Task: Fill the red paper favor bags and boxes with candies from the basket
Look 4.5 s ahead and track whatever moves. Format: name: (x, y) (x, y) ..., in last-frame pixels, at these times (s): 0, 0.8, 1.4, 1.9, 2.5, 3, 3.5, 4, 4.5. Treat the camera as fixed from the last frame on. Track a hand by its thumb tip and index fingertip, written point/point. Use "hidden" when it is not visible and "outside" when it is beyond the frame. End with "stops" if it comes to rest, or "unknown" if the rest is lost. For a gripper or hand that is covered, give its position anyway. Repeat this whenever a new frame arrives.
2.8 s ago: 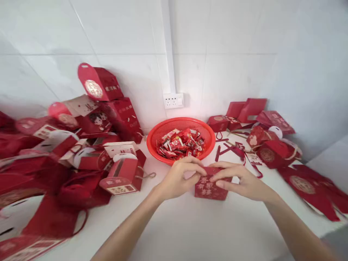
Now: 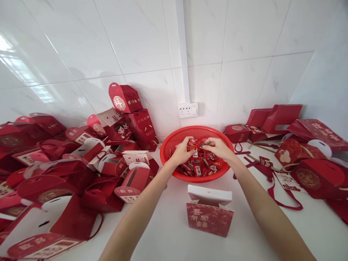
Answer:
left hand: (194, 151)/(195, 140) (194, 146)/(198, 140) (196, 143)/(200, 145) (189, 162)/(192, 166) (195, 177)/(201, 170) (196, 150)/(201, 148) (200, 143)/(199, 148) (201, 146)/(201, 149) (202, 146)/(202, 151)
right hand: (202, 146)/(205, 147) (202, 149)/(205, 145) (202, 150)/(202, 147) (203, 147)/(207, 146) (203, 147)/(208, 146) (203, 145)/(206, 144) (203, 142)/(207, 142) (204, 143)/(202, 139) (204, 144)/(203, 140)

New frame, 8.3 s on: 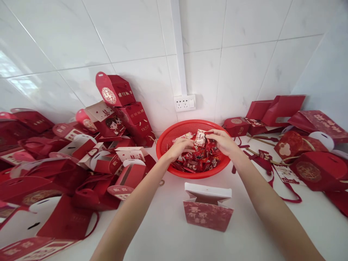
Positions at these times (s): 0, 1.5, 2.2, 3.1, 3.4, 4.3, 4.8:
handful of wrapped candies: (205, 138) (210, 138) (209, 137) (209, 137) (209, 137) (211, 134) (210, 137)
left hand: (197, 143)/(196, 146) (193, 171)/(198, 169) (191, 147)/(194, 144) (197, 165)/(207, 167) (207, 168)/(208, 169) (197, 145)/(200, 142) (196, 137)/(195, 128)

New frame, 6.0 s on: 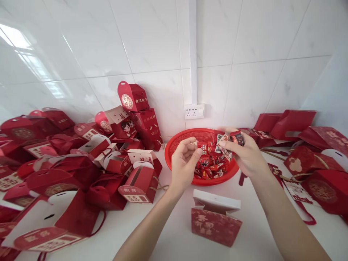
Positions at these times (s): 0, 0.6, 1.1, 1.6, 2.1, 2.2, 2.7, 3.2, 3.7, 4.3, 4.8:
red floral paper favor bag: (216, 220) (216, 220) (215, 219) (215, 205) (214, 204) (215, 203) (214, 203) (215, 203) (208, 181) (206, 176) (207, 181)
handful of wrapped candies: (228, 143) (226, 149) (248, 170) (235, 177) (227, 177) (226, 177) (222, 171) hidden hidden hidden hidden
left hand: (203, 149)/(197, 141) (200, 151)/(198, 139) (204, 200)/(208, 211) (208, 206)/(211, 190) (207, 207)/(211, 184) (207, 207)/(212, 185) (207, 205)/(209, 184) (207, 200)/(210, 185) (197, 164)/(202, 156) (193, 157)/(191, 142) (195, 162)/(192, 155)
right hand: (218, 141)/(218, 130) (209, 154)/(216, 146) (231, 179)/(231, 168) (231, 184)/(228, 184) (219, 182)/(214, 185) (217, 183)/(213, 187) (212, 173)/(214, 174) (218, 178)/(213, 179) (221, 163)/(217, 139) (215, 158)/(209, 153) (215, 152)/(224, 166)

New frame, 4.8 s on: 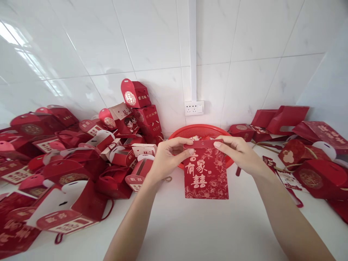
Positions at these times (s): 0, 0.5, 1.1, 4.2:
left hand: (196, 151)/(193, 145) (191, 144)/(192, 151) (192, 145)/(190, 153) (188, 141)/(185, 137)
right hand: (213, 141)/(221, 154) (218, 140)/(218, 151) (219, 138)/(215, 145) outside

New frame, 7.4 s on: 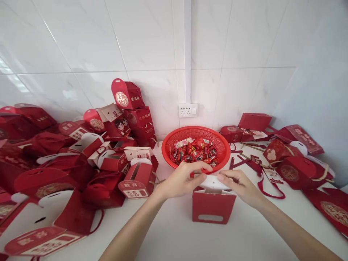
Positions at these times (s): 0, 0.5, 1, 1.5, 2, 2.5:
red paper favor bag with window: (213, 201) (201, 198) stops
red and white wrapped candy: hidden hidden hidden (202, 145) (202, 141) (207, 135)
left hand: (207, 176)/(213, 174) (194, 173)/(202, 169) (190, 155)/(195, 162) (201, 141)/(197, 147) (200, 138)/(198, 144) (202, 159)/(203, 161)
right hand: (217, 175)/(228, 188) (209, 154)/(206, 157) (212, 154)/(200, 150) (200, 147)/(205, 149) (203, 143)/(205, 145) (206, 136)/(206, 135)

